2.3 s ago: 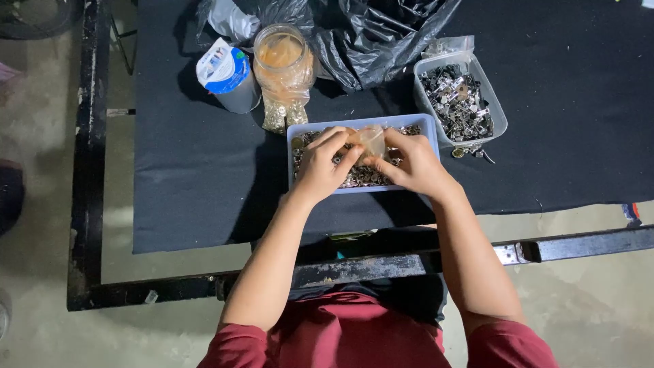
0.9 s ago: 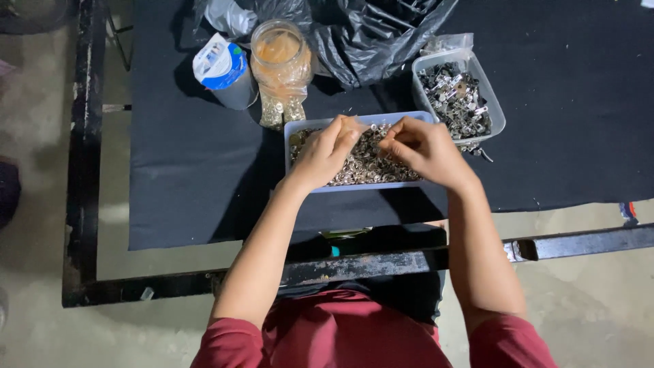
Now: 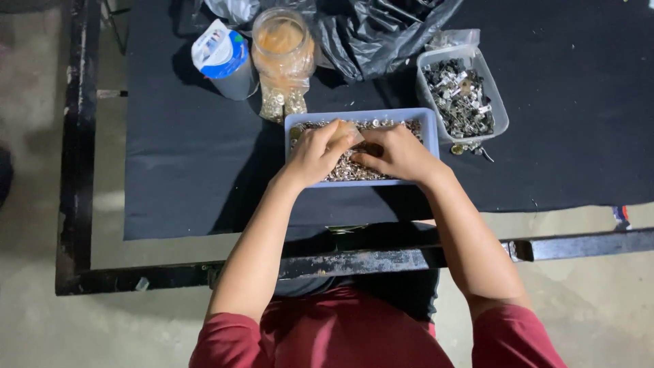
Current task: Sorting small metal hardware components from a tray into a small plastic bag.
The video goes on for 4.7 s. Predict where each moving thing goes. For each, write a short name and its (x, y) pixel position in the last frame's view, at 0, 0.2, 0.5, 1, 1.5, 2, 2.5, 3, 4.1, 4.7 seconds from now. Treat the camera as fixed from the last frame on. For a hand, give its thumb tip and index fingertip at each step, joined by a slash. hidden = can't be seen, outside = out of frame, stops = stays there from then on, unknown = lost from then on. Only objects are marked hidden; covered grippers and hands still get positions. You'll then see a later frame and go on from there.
small clear plastic bag: (347, 135) (348, 133) (349, 133) (346, 130) (348, 133) (343, 137) (345, 145) (350, 152) (352, 144) (347, 132)
left hand: (354, 133)/(347, 133) (348, 133)/(347, 137) (349, 136)/(344, 142) (348, 134)/(343, 134) (350, 138)/(343, 138) (367, 152)/(351, 135) (360, 154)/(354, 138) (358, 152)/(358, 141) (364, 160)/(356, 141) (357, 143)/(355, 132)
right hand: (352, 158)/(360, 152) (357, 155)/(362, 153) (360, 150)/(358, 144) (368, 158)/(362, 145) (376, 143)/(370, 128) (369, 150)/(365, 143) (366, 150)/(359, 140) (363, 146)/(360, 139) (369, 147)/(365, 139) (369, 146)/(366, 131)

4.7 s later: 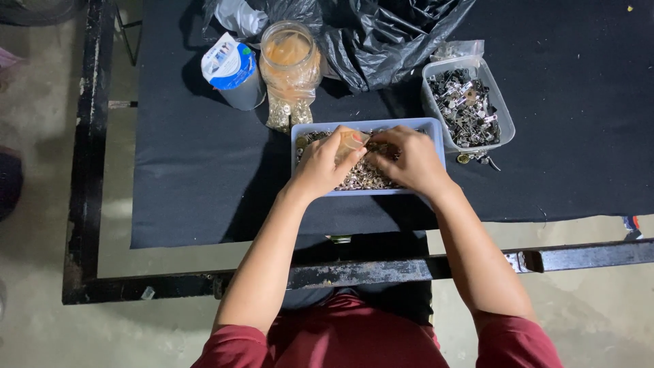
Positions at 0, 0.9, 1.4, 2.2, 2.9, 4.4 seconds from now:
small clear plastic bag: (352, 142) (349, 146) (352, 156) stops
left hand: (362, 153)/(360, 142) (359, 153)/(359, 140) (361, 163)/(363, 149) (363, 162)/(364, 149) (363, 160)/(374, 154) (371, 157)/(378, 142)
right hand: (374, 155)/(371, 141) (371, 152)/(367, 150) (370, 152)/(365, 148) (368, 153)/(364, 154) (369, 156)/(366, 150) (377, 152)/(378, 143)

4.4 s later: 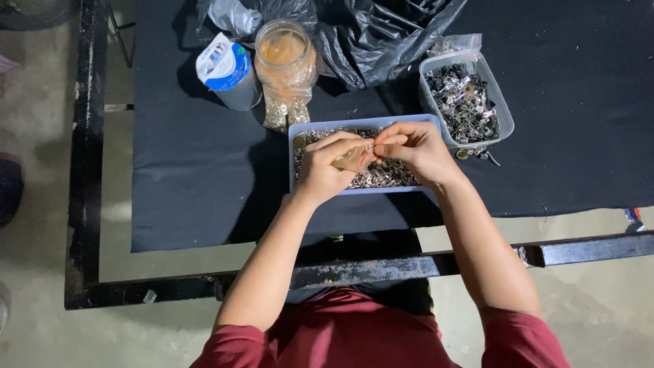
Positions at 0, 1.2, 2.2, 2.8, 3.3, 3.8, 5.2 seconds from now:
small clear plastic bag: (353, 159) (352, 161) (354, 165) (350, 156) (341, 144) (331, 131) (346, 153)
left hand: (368, 156)/(375, 141) (368, 165)/(366, 151) (366, 172)/(366, 158) (361, 159)/(357, 148) (344, 160)/(345, 132) (340, 134)/(341, 118) (346, 166)/(354, 147)
right hand: (375, 150)/(375, 141) (368, 155)/(367, 150) (366, 167)/(365, 164) (381, 138)/(375, 138) (377, 152)/(371, 152) (362, 167)/(356, 155) (367, 155)/(362, 150)

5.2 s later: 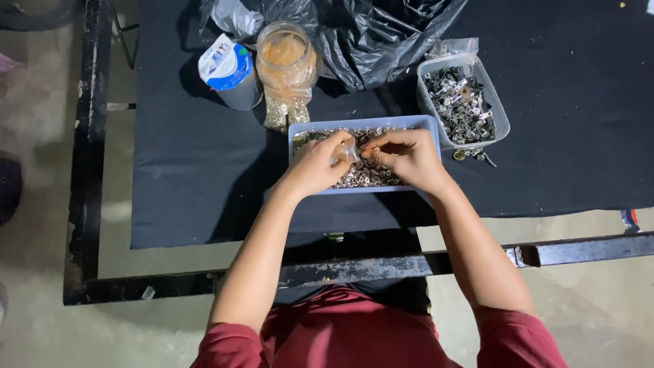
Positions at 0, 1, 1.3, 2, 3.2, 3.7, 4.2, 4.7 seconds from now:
small clear plastic bag: (345, 151) (340, 150) (339, 149) (340, 149) (346, 167) (345, 168) (347, 168) (347, 154)
left hand: (345, 164)/(353, 145) (344, 157)/(350, 142) (345, 158)/(351, 143) (341, 158)/(347, 144) (361, 168)/(362, 157) (358, 172)/(357, 161) (359, 168)/(356, 161) (355, 158)/(355, 141)
right hand: (366, 153)/(361, 148) (358, 164)/(358, 152) (360, 164)/(357, 154) (361, 149)/(360, 144) (364, 163)/(357, 151) (360, 168)/(353, 152) (361, 171)/(353, 153) (363, 150)/(362, 146)

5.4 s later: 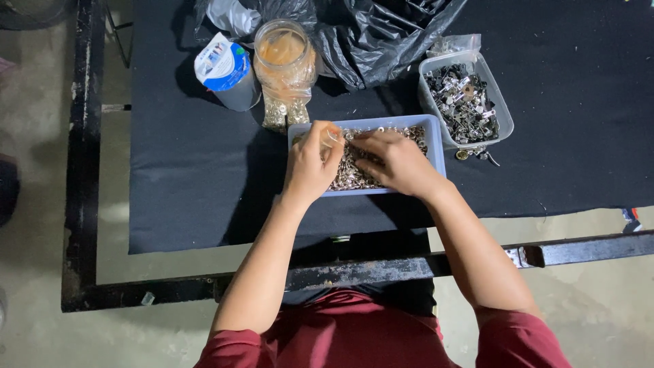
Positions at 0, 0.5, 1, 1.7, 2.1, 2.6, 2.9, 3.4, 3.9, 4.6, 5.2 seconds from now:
small clear plastic bag: (329, 141) (330, 140) (330, 141) (328, 142) (341, 151) (349, 154) (352, 154) (353, 156) (338, 144) stops
left hand: (339, 140)/(337, 132) (337, 150)/(332, 125) (335, 151)/(332, 122) (333, 150)/(327, 119) (344, 157)/(347, 140) (356, 166)/(359, 141) (360, 165)/(358, 147) (364, 162)/(361, 142) (363, 158)/(342, 135) (349, 148)/(341, 136) (350, 153)/(342, 137)
right hand: (356, 159)/(353, 151) (363, 156)/(361, 151) (372, 158)/(366, 148) (374, 156)/(369, 149) (367, 147)/(367, 140) (364, 152)/(361, 147) (363, 153)/(360, 153) (367, 152)/(361, 156) (385, 138)/(383, 131) (372, 156)/(369, 142) (365, 151)/(363, 142)

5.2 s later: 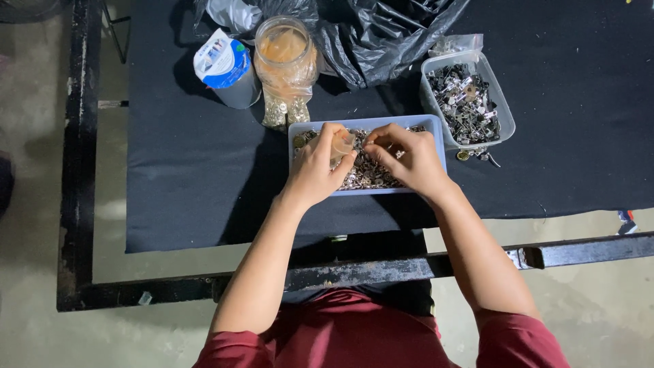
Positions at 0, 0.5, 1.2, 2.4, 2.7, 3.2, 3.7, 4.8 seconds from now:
small clear plastic bag: (342, 144) (349, 154) (320, 128) (326, 134) (338, 139) (352, 160) (347, 144) (424, 143)
left hand: (352, 153)/(344, 136) (358, 165)/(353, 149) (333, 127)/(324, 110) (341, 132)/(332, 119) (351, 142)/(347, 128) (362, 169)/(362, 145) (356, 154)/(354, 139) (391, 151)/(394, 140)
right hand: (366, 151)/(365, 142) (364, 156)/(365, 149) (355, 166)/(354, 140) (364, 150)/(363, 148) (369, 144)/(368, 141) (364, 148)/(363, 148) (372, 147)/(368, 145) (420, 140)/(411, 143)

